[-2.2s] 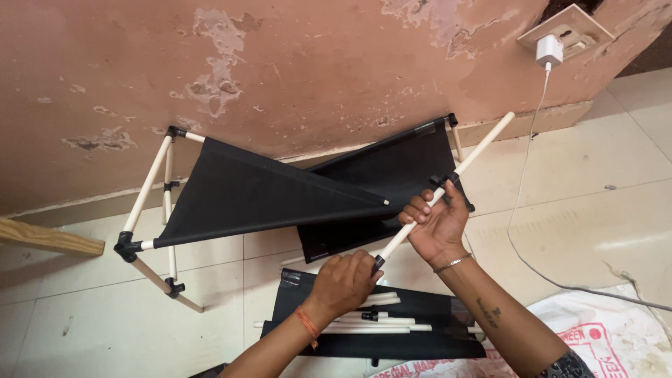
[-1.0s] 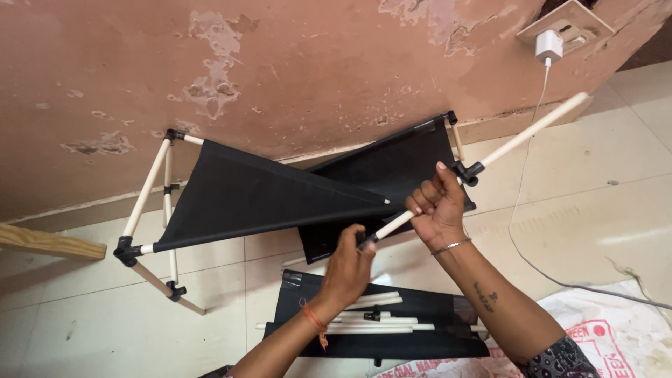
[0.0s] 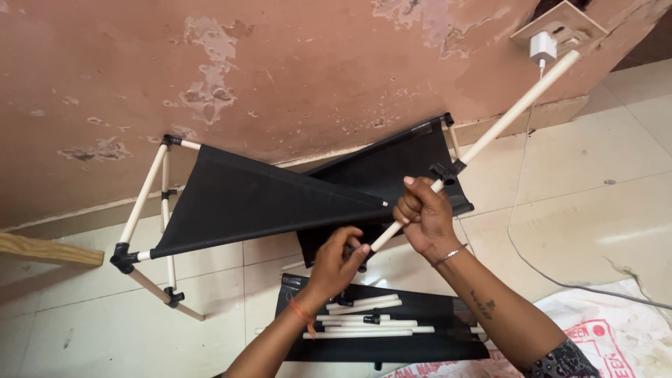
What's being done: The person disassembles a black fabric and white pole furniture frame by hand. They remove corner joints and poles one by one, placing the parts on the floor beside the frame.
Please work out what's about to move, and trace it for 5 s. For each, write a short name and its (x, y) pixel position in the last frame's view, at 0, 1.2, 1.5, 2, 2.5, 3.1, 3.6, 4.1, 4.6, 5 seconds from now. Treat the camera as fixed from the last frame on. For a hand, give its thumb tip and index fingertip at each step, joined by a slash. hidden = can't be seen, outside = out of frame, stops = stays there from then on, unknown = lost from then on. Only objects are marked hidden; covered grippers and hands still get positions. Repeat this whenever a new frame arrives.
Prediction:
black plastic corner joint: (362, 257) (364, 261) (360, 285) (369, 315) (359, 318) stops
short white pole: (403, 219) (409, 220) (409, 229) (406, 244) (421, 281) (436, 288) (402, 279) (433, 293) (422, 278) (413, 281)
black plastic multiway joint: (448, 173) (456, 175) (429, 177) (395, 191) (379, 245) (374, 272) (370, 276) (373, 281) (396, 249) (385, 251)
short white pole: (519, 107) (525, 115) (461, 103) (391, 122) (337, 199) (317, 249) (312, 258) (317, 261) (304, 266) (334, 318)
left hand: (372, 248)/(365, 236) (375, 268)/(368, 257) (362, 292)/(360, 284) (356, 327)/(363, 314) (354, 252)/(360, 238) (342, 243)/(336, 251) (335, 256)/(332, 264) (340, 258)/(335, 267) (317, 270)/(321, 269) (347, 316)/(350, 310)
right hand: (409, 180)/(429, 201) (416, 178)/(436, 201) (397, 194)/(417, 204) (379, 218)/(398, 218) (379, 272)/(394, 267) (388, 283)/(389, 282) (378, 291)/(380, 282) (363, 290)/(373, 291) (388, 265)/(391, 248) (387, 261)/(379, 253)

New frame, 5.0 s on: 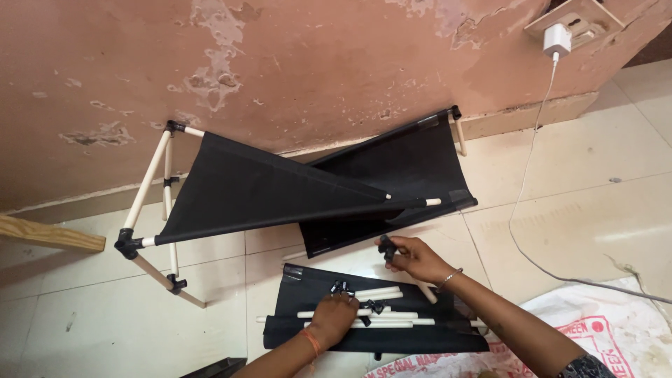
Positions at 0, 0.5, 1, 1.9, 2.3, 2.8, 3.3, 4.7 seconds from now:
black fabric and white pole rack frame: (268, 193) (268, 193) (268, 193) (268, 193) (268, 193) (268, 193) (268, 193) (287, 203)
short white pole: (416, 279) (417, 296) (424, 287) (406, 265) (420, 265) (423, 306) (403, 316) (403, 316)
black plastic multiway joint: (387, 248) (381, 251) (375, 268) (365, 262) (351, 266) (360, 304) hidden hidden
left hand: (347, 312)/(350, 306) (363, 276)/(368, 256) (375, 275)/(386, 254) (370, 274)/(368, 247) (359, 279)/(355, 257) (355, 326)/(356, 304) (339, 257)/(340, 250) (178, 233)/(138, 227)
right hand: (389, 258)/(381, 249) (389, 258)/(382, 267) (385, 275)/(378, 277) (393, 266)/(390, 259) (410, 268)/(407, 257) (413, 312)/(411, 301) (392, 233)/(388, 222) (423, 232)/(424, 223)

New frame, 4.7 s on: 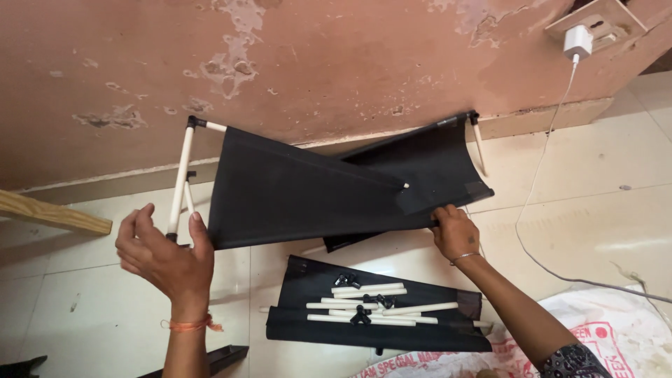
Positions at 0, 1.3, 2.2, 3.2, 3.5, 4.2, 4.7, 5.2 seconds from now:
black fabric and white pole rack frame: (299, 194) (353, 179) (351, 178) (360, 178) (359, 174) (377, 184) (381, 184) (382, 180)
short white pole: hidden hidden hidden (268, 251) (270, 245) (274, 228) (285, 243) (289, 230)
left hand: (191, 220)/(153, 212) (259, 214)/(268, 197) (270, 212)/(276, 197) (285, 209)/(287, 211) (298, 227)/(271, 207) (275, 249)/(276, 248) (278, 261)/(276, 247) (289, 252)/(283, 238)
right hand: (433, 228)/(435, 220) (316, 231)/(311, 201) (304, 244)/(300, 210) (300, 213)/(316, 217) (303, 214)/(314, 215) (310, 178)/(328, 184) (315, 182)/(326, 177) (321, 186)/(325, 146)

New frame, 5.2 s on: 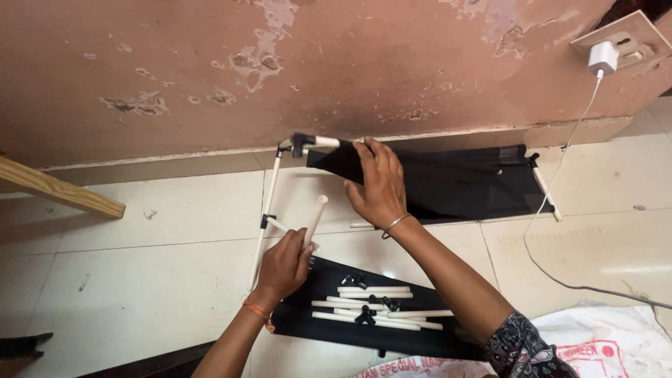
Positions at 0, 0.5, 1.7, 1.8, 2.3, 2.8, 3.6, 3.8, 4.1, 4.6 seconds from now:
black fabric and white pole rack frame: (410, 181) (398, 161) stops
short white pole: (313, 223) (317, 215) (344, 230) (347, 231) (352, 232) (344, 226) (339, 225) stops
black plastic multiway joint: hidden (360, 257) (385, 266) (382, 272) (386, 281) (382, 265) (378, 260) (379, 263) (378, 271) (381, 264)
short white pole: hidden (396, 293) (424, 297) (425, 306) (427, 322) (422, 291) (420, 296) (427, 306) (422, 317) (423, 301)
left hand: (310, 245)/(305, 230) (349, 236)/(345, 231) (355, 236)/(355, 228) (356, 236)/(356, 230) (361, 237)/(367, 234) (356, 229)/(357, 226) (354, 227)/(352, 225) (349, 225)/(349, 222) stops
right hand: (349, 182)/(357, 142) (372, 269)/(362, 265) (382, 266)/(387, 282) (383, 266)/(384, 285) (393, 276)/(390, 297) (382, 264)/(389, 277) (381, 269)/(383, 279) (387, 265)/(380, 279) (385, 276)/(378, 282) (388, 266)/(381, 272)

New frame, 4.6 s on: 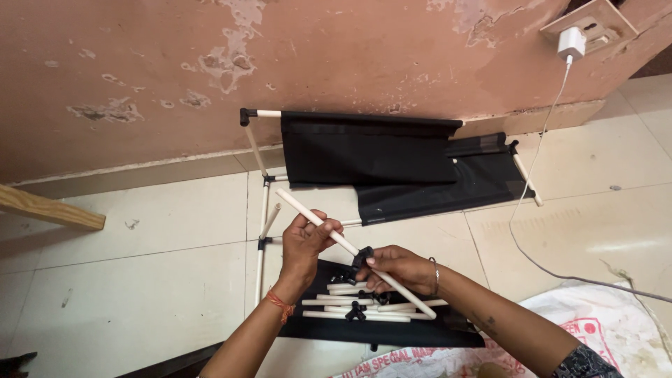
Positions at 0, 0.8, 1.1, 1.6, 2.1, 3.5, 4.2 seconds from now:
short white pole: (317, 222) (316, 220) (330, 248) (335, 293) hidden hidden hidden
black plastic multiway joint: (362, 259) (377, 253) (390, 232) (371, 235) (357, 256) (341, 243) (324, 293)
short white pole: (404, 293) (404, 292) (402, 279) (412, 281) (407, 289) (390, 263) (397, 295)
left hand: (330, 222)/(327, 217) (321, 216)/(323, 216) (341, 250)/(330, 252) (319, 293)/(324, 286) (357, 266)/(364, 238) (348, 251)/(345, 228) (326, 296)/(329, 285)
right hand: (369, 260)/(363, 268) (368, 269)/(367, 273) (382, 251)/(371, 244) (377, 246)/(367, 241) (373, 264)/(360, 264) (379, 266)/(380, 263) (396, 303)/(394, 297)

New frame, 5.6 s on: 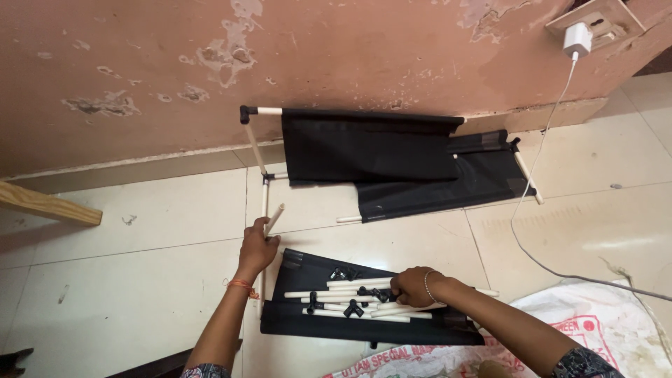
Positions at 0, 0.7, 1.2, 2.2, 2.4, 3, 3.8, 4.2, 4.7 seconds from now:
black fabric and white pole rack frame: (371, 153) (366, 154) (373, 200) (372, 189) stops
left hand: (278, 236)/(267, 220) (269, 208)/(261, 208) (276, 197)/(275, 203) (291, 190)/(287, 176) (299, 191)/(289, 174) (264, 200)/(284, 168) (298, 195)/(305, 190) (299, 189)/(293, 185) (301, 197)/(307, 186)
right hand: (400, 304)/(400, 295) (389, 295)/(387, 288) (378, 279)/(374, 277) (296, 250)/(292, 221) (294, 242)/(297, 221) (299, 240)/(299, 235) (301, 240)/(308, 238) stops

